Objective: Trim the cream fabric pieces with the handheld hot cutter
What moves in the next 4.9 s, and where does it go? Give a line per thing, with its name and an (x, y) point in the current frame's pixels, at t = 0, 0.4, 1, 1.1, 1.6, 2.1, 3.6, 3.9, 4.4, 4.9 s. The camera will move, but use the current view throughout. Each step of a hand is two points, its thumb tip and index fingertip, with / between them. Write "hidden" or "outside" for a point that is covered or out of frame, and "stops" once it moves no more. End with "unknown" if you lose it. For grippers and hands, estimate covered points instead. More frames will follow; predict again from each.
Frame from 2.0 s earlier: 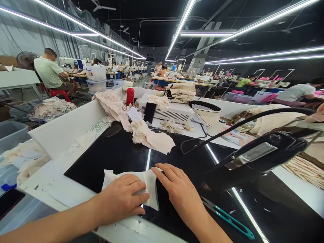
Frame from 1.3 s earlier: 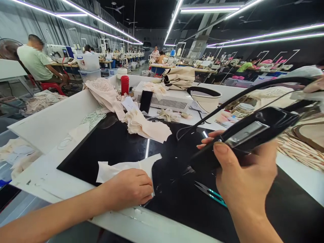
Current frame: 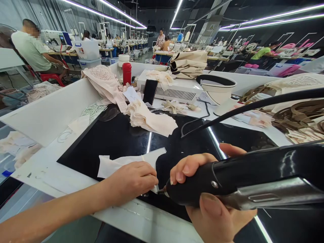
black handheld hot cutter: (253, 181) (253, 181) (254, 180) (254, 179) (254, 173) (252, 172) (247, 150) (241, 148) (239, 150) (244, 149)
cream fabric piece: (136, 164) (136, 164) (135, 165) (135, 165) (135, 165) (135, 166) (123, 180) (121, 179) stops
left hand: (155, 183)/(155, 187) (154, 187)/(158, 192) (153, 190)/(156, 190) (153, 190)/(156, 191) (152, 188)/(158, 191) (153, 190)/(157, 192) (161, 177)/(168, 177) (155, 175)/(166, 179) stops
right hand: (204, 187)/(224, 148) (203, 183)/(221, 148) (206, 181)/(222, 147) (205, 182)/(223, 147) (205, 180)/(226, 143) (198, 173)/(222, 143) (212, 147)/(232, 139) (206, 146)/(226, 140) (207, 149)/(225, 144) (209, 147)/(228, 140)

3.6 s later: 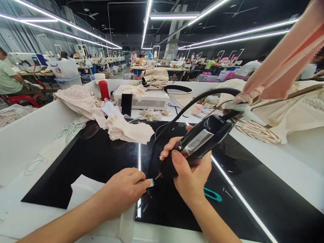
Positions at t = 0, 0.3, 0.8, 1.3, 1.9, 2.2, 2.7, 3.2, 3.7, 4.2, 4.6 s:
black handheld hot cutter: (196, 144) (193, 144) (191, 145) (194, 144) (191, 146) (198, 148) (198, 154) (201, 155) (185, 150) (194, 151) (202, 155)
left hand: (143, 185)/(151, 184) (139, 184)/(149, 186) (138, 184)/(149, 186) (139, 186)/(149, 186) (140, 185)/(150, 187) (139, 186)/(149, 187) (139, 189)/(146, 191) (137, 195)/(143, 194) (138, 194)/(144, 194) (137, 194)/(144, 194) (138, 200)/(144, 198)
right hand: (170, 148)/(182, 138) (166, 147)/(179, 139) (167, 150)/(179, 143) (167, 148)/(179, 139) (165, 150)/(178, 144) (169, 152)/(182, 139) (169, 157)/(182, 143) (173, 160)/(188, 140) (159, 154)/(171, 139) (168, 154)/(183, 135) (172, 159)/(186, 137)

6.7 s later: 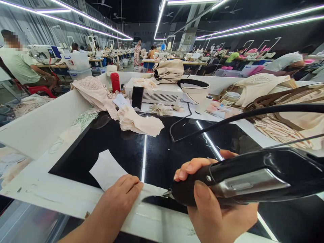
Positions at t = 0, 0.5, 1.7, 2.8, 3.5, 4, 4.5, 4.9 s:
black handheld hot cutter: (248, 180) (251, 190) (210, 156) (204, 163) (190, 153) (192, 153) (193, 154) (186, 150)
cream fabric piece: (123, 182) (123, 183) (125, 184) (125, 184) (129, 186) (129, 186) stops
left hand: (126, 191)/(143, 185) (127, 192)/(143, 186) (157, 230)/(155, 192) (148, 218)/(146, 193) (155, 222)/(148, 193) (151, 227)/(147, 195) (152, 226)/(148, 195) (149, 223)/(145, 196)
right hand: (194, 172)/(221, 153) (193, 179)/(221, 160) (174, 158)/(192, 139) (167, 164)/(187, 143) (163, 156)/(181, 133) (162, 156)/(180, 134) (162, 157)/(180, 135) (156, 156)/(173, 136)

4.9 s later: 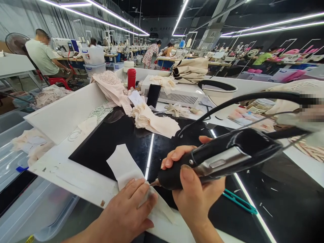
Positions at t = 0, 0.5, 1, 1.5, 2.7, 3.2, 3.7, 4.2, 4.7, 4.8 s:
black handheld hot cutter: (219, 158) (240, 153) (277, 177) (263, 177) (266, 179) (244, 163) (238, 161) stops
cream fabric piece: (136, 182) (133, 177) (141, 178) (140, 182) (138, 179) (141, 181) (141, 181) (143, 186) (145, 187) (145, 188)
left hand: (158, 222)/(156, 195) (131, 185)/(145, 185) (141, 175)/(144, 173) (141, 178)/(139, 180) (153, 197)/(162, 192) (150, 194)/(162, 193) (150, 194)/(163, 194) (160, 207)/(161, 194) (145, 184)/(148, 180) (144, 186)/(148, 180)
right hand: (181, 159)/(201, 140) (194, 155)/(214, 136) (221, 175)/(239, 151) (210, 175)/(231, 152) (212, 178)/(231, 152) (202, 163)/(221, 142) (197, 158)/(217, 139) (192, 160)/(212, 140) stops

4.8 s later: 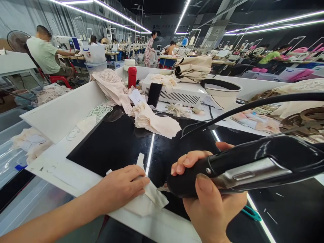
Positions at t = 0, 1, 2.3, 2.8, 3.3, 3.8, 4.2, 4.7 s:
black handheld hot cutter: (245, 167) (223, 155) (211, 154) (201, 147) (190, 142) (185, 138) (216, 134) (269, 139)
cream fabric piece: (144, 190) (145, 190) (141, 192) (142, 192) (142, 192) (141, 192) (138, 189) (137, 190)
left hand: (143, 188)/(148, 182) (147, 202)/(154, 189) (136, 183)/(143, 179) (136, 183)/(143, 180) (137, 183)/(144, 179) (137, 183)/(144, 179) (135, 170)/(141, 170) (149, 176)/(147, 180)
right hand: (195, 167)/(218, 145) (185, 154)/(206, 135) (176, 155)/(190, 147) (171, 148)/(187, 136) (164, 144)/(182, 130) (159, 139)/(176, 130) (178, 137)/(197, 131) (217, 172)/(228, 167)

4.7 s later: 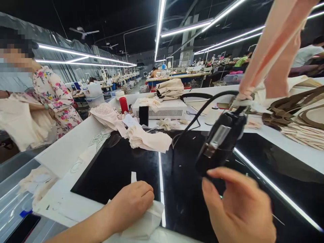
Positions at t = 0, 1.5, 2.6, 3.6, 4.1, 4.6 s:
cream fabric piece: (141, 216) (141, 169) (149, 137) stops
left hand: (151, 196)/(151, 203) (134, 153)/(129, 158) (139, 128)/(137, 129) (149, 133)/(150, 130) (125, 130)/(125, 128) (98, 149)/(95, 146)
right hand: (199, 175)/(205, 169) (143, 161)/(146, 167) (162, 131)/(157, 132) (170, 146)/(155, 140) (166, 149)/(152, 145) (149, 159)/(140, 161)

